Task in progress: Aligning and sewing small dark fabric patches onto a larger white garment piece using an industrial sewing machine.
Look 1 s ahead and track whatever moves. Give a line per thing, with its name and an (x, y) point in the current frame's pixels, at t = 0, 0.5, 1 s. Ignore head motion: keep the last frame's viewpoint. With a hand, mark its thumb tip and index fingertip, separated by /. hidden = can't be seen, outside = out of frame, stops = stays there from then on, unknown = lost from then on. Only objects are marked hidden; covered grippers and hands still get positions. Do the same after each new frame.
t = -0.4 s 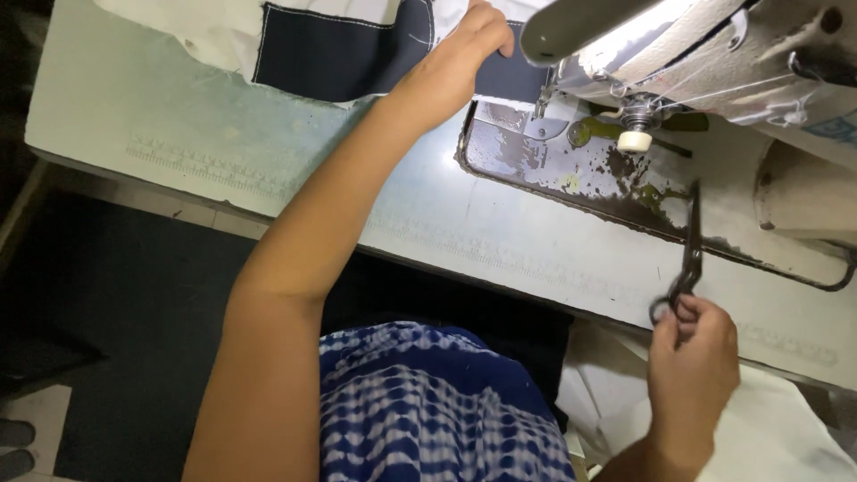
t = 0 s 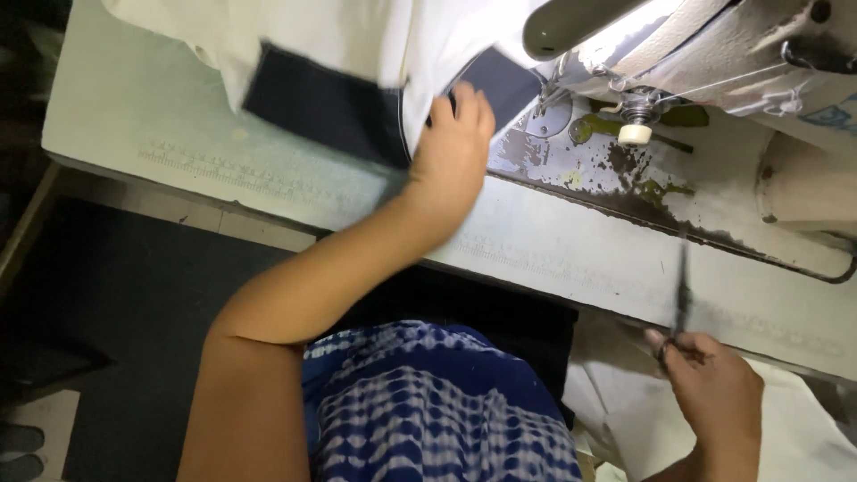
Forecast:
metal scissors: (683, 301) (542, 230) (535, 190)
white garment with dark patches: (375, 60) (383, 97) (385, 116)
left hand: (469, 138)/(478, 93) (477, 180)/(452, 111) (476, 257)/(472, 206)
right hand: (654, 334)/(663, 349) (572, 247)/(549, 287) (561, 199)/(532, 228)

